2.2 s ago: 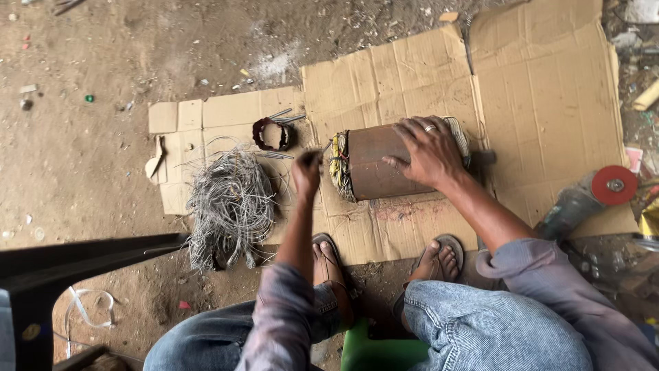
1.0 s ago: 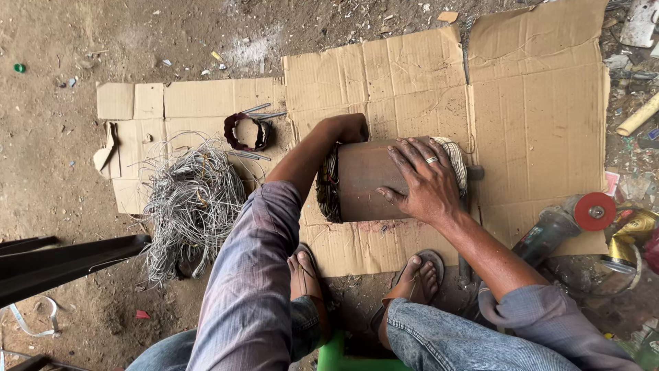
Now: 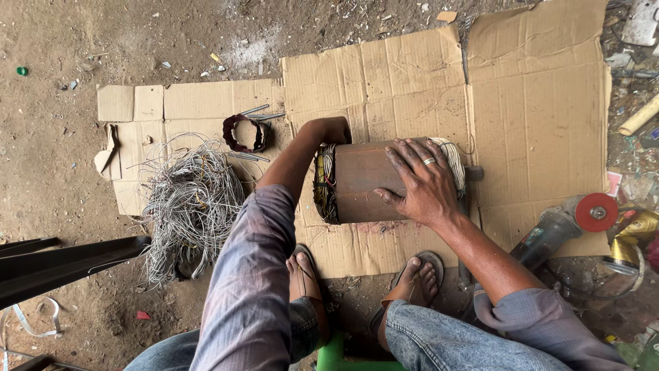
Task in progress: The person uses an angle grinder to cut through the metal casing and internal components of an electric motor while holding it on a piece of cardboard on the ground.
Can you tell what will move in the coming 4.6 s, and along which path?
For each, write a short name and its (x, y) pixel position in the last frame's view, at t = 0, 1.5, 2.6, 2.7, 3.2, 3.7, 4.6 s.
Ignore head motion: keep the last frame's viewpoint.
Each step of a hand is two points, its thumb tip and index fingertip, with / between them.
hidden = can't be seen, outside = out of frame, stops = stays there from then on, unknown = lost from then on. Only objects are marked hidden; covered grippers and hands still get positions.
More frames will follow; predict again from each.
rusty cylindrical motor stator with windings: (385, 181) (385, 181) (385, 181) (385, 181) (385, 181) (385, 181) (423, 163)
angle grinder with red disc: (557, 229) (557, 229) (613, 246) (590, 249) (585, 246) (570, 230) (526, 215)
left hand: (344, 144)/(348, 143) (297, 186)/(308, 189) (500, 300)/(505, 240) (495, 300)/(500, 249) (489, 295)/(500, 263) (474, 275)/(479, 244) (417, 198)/(419, 117)
right hand: (376, 192)/(393, 150) (504, 257)/(524, 249) (571, 252)/(572, 233) (542, 250)/(561, 224) (548, 244)/(568, 226) (540, 236)/(574, 219) (504, 241)/(541, 209)

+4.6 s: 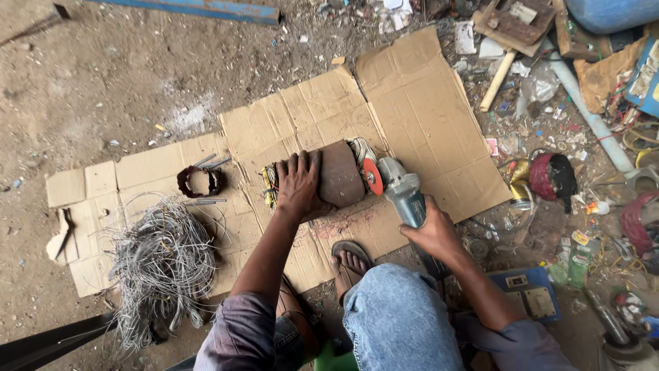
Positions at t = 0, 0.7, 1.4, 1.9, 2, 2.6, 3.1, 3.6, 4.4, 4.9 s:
rusty cylindrical motor stator with windings: (321, 177) (320, 179) (319, 178) (319, 180) (319, 179) (319, 178) (319, 177) (318, 176) (318, 186) (310, 186)
angle grinder with red disc: (407, 201) (407, 202) (405, 200) (403, 200) (402, 198) (401, 198) (400, 197) (398, 198) (420, 227) (408, 230)
left hand: (332, 214)/(315, 149) (332, 215)/(315, 150) (332, 216)/(314, 150) (331, 215)/(313, 148) (331, 215)/(312, 148) (332, 215)/(312, 148) (331, 214)/(311, 147) (333, 213)/(311, 146) (320, 210)/(276, 163) (277, 207)/(271, 214)
right hand: (402, 228)/(419, 198) (399, 228)/(417, 201) (395, 229)/(416, 202) (393, 226)/(416, 199) (392, 226)/(415, 199) (391, 226)/(416, 198) (391, 225)/(418, 192) (391, 226)/(419, 194) (411, 251)/(426, 224) (401, 254)/(416, 227)

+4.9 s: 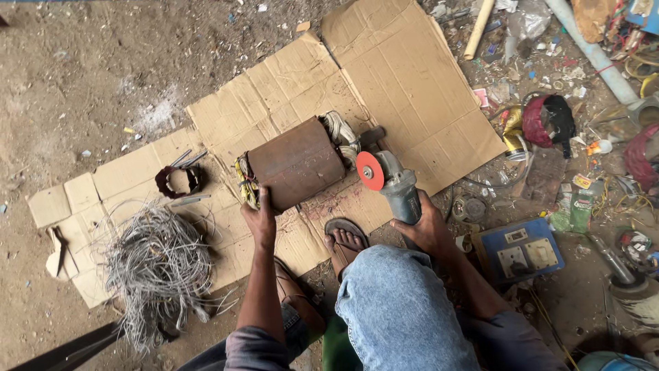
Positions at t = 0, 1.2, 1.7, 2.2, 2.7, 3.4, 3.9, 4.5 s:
angle grinder with red disc: (401, 196) (393, 160) (360, 136) (370, 138) (366, 147) (386, 168) (391, 189) (386, 190)
left hand: (264, 191)/(262, 198) (271, 206)/(255, 216) (260, 188)/(249, 204) (237, 153)/(246, 166) (261, 179)/(247, 194) (250, 174)/(256, 171) (255, 170)/(263, 182) (258, 166)/(264, 178)
right hand: (393, 223)/(407, 192) (387, 179)/(383, 163) (355, 150)/(357, 137) (364, 153)/(364, 130) (361, 162)/(363, 150) (377, 191)/(385, 162) (385, 219)/(406, 177) (380, 219)/(399, 178)

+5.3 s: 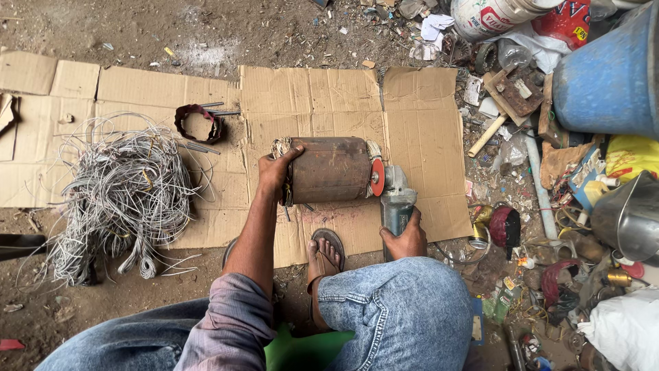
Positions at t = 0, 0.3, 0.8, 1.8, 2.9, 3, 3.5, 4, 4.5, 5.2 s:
angle grinder with red disc: (397, 209) (396, 208) (396, 208) (392, 208) (392, 205) (396, 204) (402, 212) (420, 219) (418, 203) (400, 169)
left hand: (298, 150)/(290, 163) (297, 150)/(290, 162) (297, 150)/(288, 161) (295, 149)/(286, 160) (294, 147)/(283, 160) (294, 146)/(285, 161) (289, 147)/(283, 160) (293, 147)/(285, 161) (301, 175)/(281, 157) (300, 153)/(288, 157)
right hand: (382, 230)/(413, 208) (380, 227)/(411, 207) (381, 226)/(410, 206) (376, 227)/(407, 205) (377, 227)/(407, 206) (380, 224)/(403, 204) (387, 232)/(408, 210) (405, 237)/(418, 224) (412, 214)/(406, 205) (398, 173)/(396, 157)

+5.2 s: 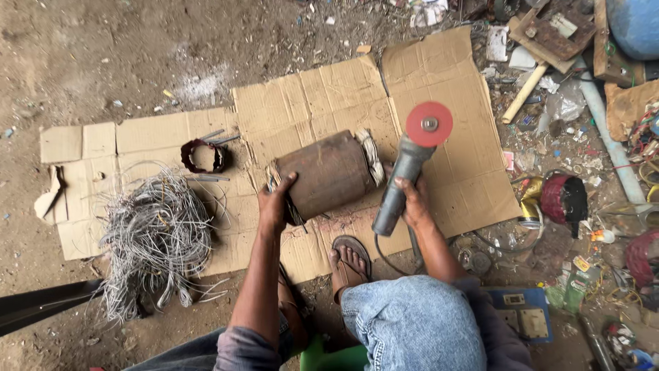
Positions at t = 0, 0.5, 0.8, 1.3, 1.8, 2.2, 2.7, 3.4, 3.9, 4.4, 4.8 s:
angle grinder with red disc: (405, 173) (416, 207) (416, 214) (409, 213) (409, 208) (408, 208) (407, 206) (408, 210) (406, 209) (408, 210) (419, 214)
right hand: (400, 181)/(401, 160) (403, 228)/(425, 198) (402, 237)/(425, 209) (397, 236)/(422, 206) (396, 230)/(426, 200) (396, 230)/(426, 200) (395, 229)/(426, 199) (396, 231)/(424, 202) (395, 231)/(424, 199) (394, 231)/(423, 203) (403, 235)/(425, 210)

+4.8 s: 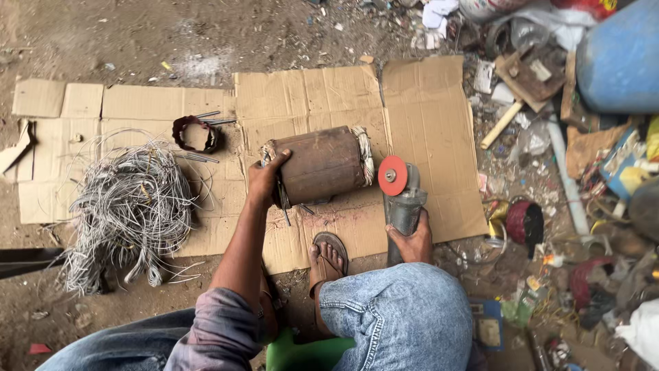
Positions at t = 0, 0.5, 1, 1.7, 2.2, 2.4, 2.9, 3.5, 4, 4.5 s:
rusty cylindrical motor stator with windings: (318, 165) (318, 160) (315, 160) (316, 164) (316, 162) (315, 161) (313, 158) (313, 158) (312, 158) (314, 152)
angle grinder with red disc: (405, 209) (404, 213) (395, 213) (394, 207) (394, 202) (395, 198) (393, 194) (393, 194) (390, 193) (405, 204)
left hand: (285, 154)/(279, 166) (295, 181)/(285, 172) (289, 171)/(283, 169) (291, 173)/(277, 171) (290, 173)/(280, 172) (289, 171)/(271, 169) (288, 168)/(282, 170) (287, 168)/(281, 172) (285, 165)/(281, 167) (284, 160)/(278, 158)
right hand: (388, 228)/(411, 207) (388, 233)/(407, 212) (384, 235)/(408, 210) (382, 228)/(407, 203) (382, 223)/(409, 199) (385, 220)/(411, 192) (383, 218)/(410, 191) (382, 220)/(410, 194) (380, 217)/(408, 194) (392, 222)/(409, 204)

